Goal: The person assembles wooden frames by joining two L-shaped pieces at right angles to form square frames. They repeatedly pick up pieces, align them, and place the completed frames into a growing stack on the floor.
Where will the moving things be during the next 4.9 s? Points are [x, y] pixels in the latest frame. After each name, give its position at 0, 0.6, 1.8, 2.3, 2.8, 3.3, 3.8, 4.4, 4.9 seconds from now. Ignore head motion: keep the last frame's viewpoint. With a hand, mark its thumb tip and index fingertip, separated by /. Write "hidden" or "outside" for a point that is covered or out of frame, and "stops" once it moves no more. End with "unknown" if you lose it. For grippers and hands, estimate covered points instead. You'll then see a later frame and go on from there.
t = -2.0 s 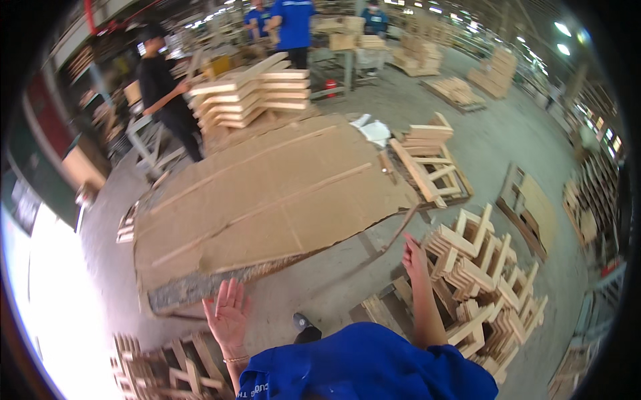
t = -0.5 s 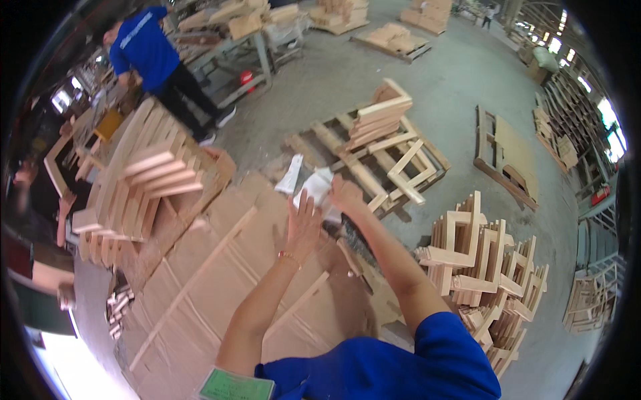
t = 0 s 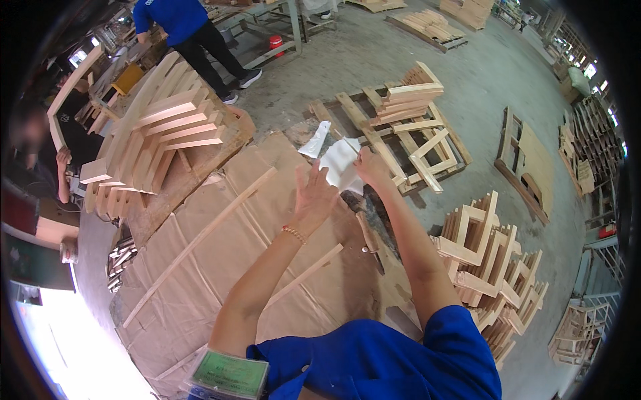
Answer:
small metal scraper knife: [352, 147] [346, 137] [164, 94] [155, 131] [171, 234] [99, 266] [126, 282] [98, 309] [130, 314]
L-shaped wooden piece: hidden [94, 131] [94, 139] [78, 177] [99, 274] [117, 292] [114, 285] [123, 339] [124, 344]
left hand: [335, 193]/[332, 190] [249, 248]/[266, 247] [174, 322]/[181, 312] [120, 222]/[132, 207] [150, 284]/[146, 275] [186, 327]/[175, 311] [151, 325]/[149, 307] [154, 365]/[158, 356] [152, 363]/[153, 357]
right hand: [357, 159]/[362, 156] [357, 148]/[357, 143] [169, 104]/[175, 75] [153, 151]/[171, 133] [191, 262]/[188, 240] [123, 277]/[105, 269] [148, 300]/[136, 290] [111, 302]/[98, 308] [142, 302]/[129, 310]

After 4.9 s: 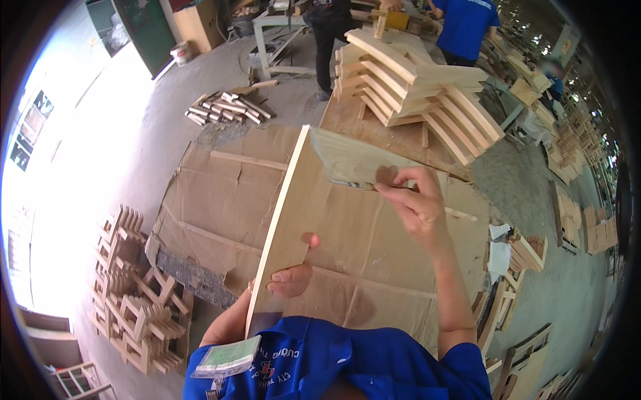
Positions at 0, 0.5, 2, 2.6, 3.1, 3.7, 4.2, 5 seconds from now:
small metal scraper knife: [361, 185] [444, 228] [377, 310] [434, 306] [475, 124] [450, 152] [408, 196] hidden
L-shaped wooden piece: [306, 190] [278, 190] [398, 213] [405, 237] stops
L-shaped wooden piece: [431, 75] [431, 75] [431, 75] [431, 75] [431, 75] [439, 89] [372, 188] [344, 209]
left hand: [289, 235]/[323, 239] [274, 232]/[256, 211] [390, 220]/[417, 225] [394, 246]/[399, 247] [321, 218]/[333, 237] [305, 181]/[320, 183] [263, 145]/[290, 125] [242, 166]/[276, 152]
right hand: [395, 197]/[384, 188] [449, 246]/[449, 238] [364, 318]/[373, 292] [428, 311]/[424, 308] [465, 120]/[450, 124] [447, 85]/[446, 95] [424, 205]/[419, 182] [420, 242]/[426, 215]

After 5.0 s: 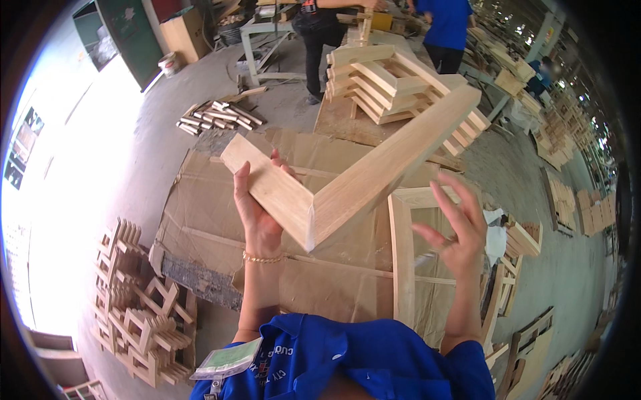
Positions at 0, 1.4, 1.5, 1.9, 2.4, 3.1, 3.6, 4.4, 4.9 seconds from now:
small metal scraper knife: hidden [337, 181] [364, 181] [422, 193] [453, 147] [454, 109] [430, 216] [378, 161] [395, 154]
L-shaped wooden piece: [346, 198] [337, 167] [329, 154] [271, 180] [263, 193] [270, 163] stops
L-shaped wooden piece: [413, 66] [413, 66] [413, 66] [413, 66] [413, 66] [417, 72] [368, 101] [373, 162] [334, 142]
left hand: [247, 164]/[277, 150] [247, 146]/[260, 138] [239, 127]/[254, 121] [241, 122]/[249, 128] [238, 147]/[238, 156] [293, 157]/[298, 157] [389, 126]/[390, 123] [370, 215]/[381, 206] [319, 183]/[298, 137]
right hand: [421, 221]/[425, 193] [358, 196]/[354, 184] [375, 200]/[373, 187] [427, 211]/[426, 203] [440, 147]/[434, 147] [451, 125]/[462, 114] [419, 229]/[429, 213] [396, 188]/[393, 172] [474, 272]/[478, 267]

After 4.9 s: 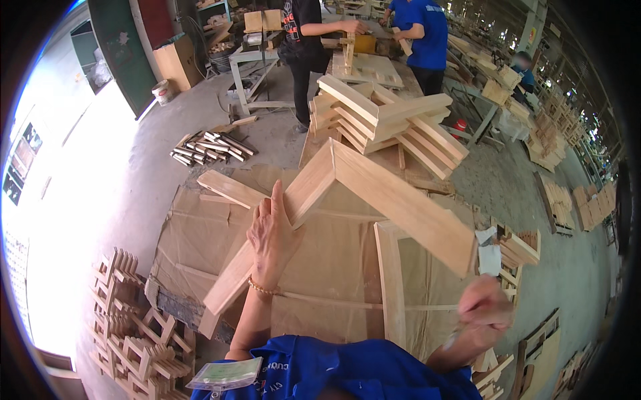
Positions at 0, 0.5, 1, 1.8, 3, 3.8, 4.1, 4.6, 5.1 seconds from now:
small metal scraper knife: [371, 194] [388, 186] [552, 205] [440, 237] [404, 224] hidden hidden [420, 199] [351, 255]
L-shaped wooden piece: [312, 182] [337, 203] [364, 170] [256, 246] [195, 236] stops
L-shaped wooden piece: [396, 111] [396, 111] [396, 111] [396, 111] [396, 111] [394, 111] [402, 111] [370, 211] [358, 241]
left hand: [299, 225]/[276, 181] [308, 243]/[298, 197] [335, 256]/[333, 231] [222, 278]/[226, 247] [249, 256]/[232, 235] [243, 253]/[227, 225] [272, 230]/[266, 210] [275, 173]/[296, 165] [246, 195]/[265, 173]
right hand: [453, 310]/[455, 307] [413, 203]/[401, 191] [545, 240]/[548, 223] [449, 255]/[446, 247] [414, 237]/[412, 232] [412, 124]/[405, 132] [403, 104]/[404, 115] [405, 209]/[400, 207] [388, 270]/[373, 258]

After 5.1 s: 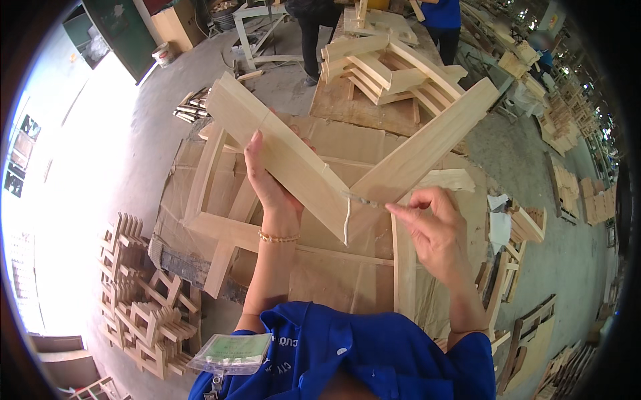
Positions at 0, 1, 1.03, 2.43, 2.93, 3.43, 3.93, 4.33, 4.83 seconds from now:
small metal scraper knife: [371, 202] hidden hidden [511, 288] hidden hidden hidden hidden hidden
L-shaped wooden piece: [379, 187] [475, 88] [451, 74] [485, 145] [467, 249] [464, 253] [461, 214] stops
left hand: [257, 133]/[278, 114] [386, 141]/[375, 97] [389, 143]/[384, 103] [443, 200]/[423, 136] [487, 184]/[466, 166] [356, 289]/[372, 256] [381, 274]/[385, 248] [353, 231]/[355, 221] [352, 188]/[352, 183]
right hand: [408, 222]/[394, 207] [473, 99]/[466, 67] [455, 90]/[448, 54] [475, 268]/[472, 255] [463, 232]/[459, 220] [463, 234]/[460, 241] [476, 181]/[469, 185] [493, 119]/[476, 122] [483, 126]/[477, 127]

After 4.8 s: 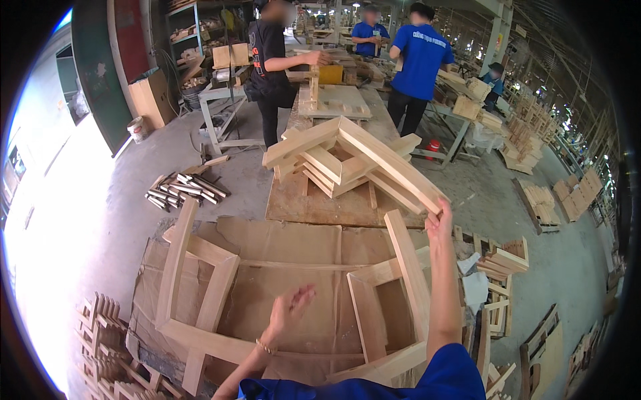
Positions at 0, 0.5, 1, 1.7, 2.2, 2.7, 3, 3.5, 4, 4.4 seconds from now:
small metal scraper knife: hidden hidden [342, 278] [420, 293] [404, 262] [310, 251] [321, 292] [460, 319] [478, 331] hidden
L-shaped wooden piece: [363, 140] [280, 254] [314, 294] [335, 244] [234, 209] [275, 280] [270, 284] [280, 256] [352, 334] [351, 374]
left hand: [309, 294]/[310, 287] [314, 269]/[311, 254] [338, 331]/[334, 311] [332, 286]/[349, 274] [230, 236]/[243, 244] [257, 321]/[261, 342] [260, 328]/[266, 352] [272, 302]/[279, 312] [340, 343]/[326, 341] [348, 372]/[341, 361]
right hand: [442, 195]/[435, 198] [453, 325]/[443, 320] [378, 300]/[368, 286] [425, 314]/[426, 300] [419, 286]/[416, 272] [354, 264]/[339, 260] [362, 296]/[348, 296] [449, 321]/[443, 314] [462, 335]/[454, 328] [452, 352]/[441, 344]

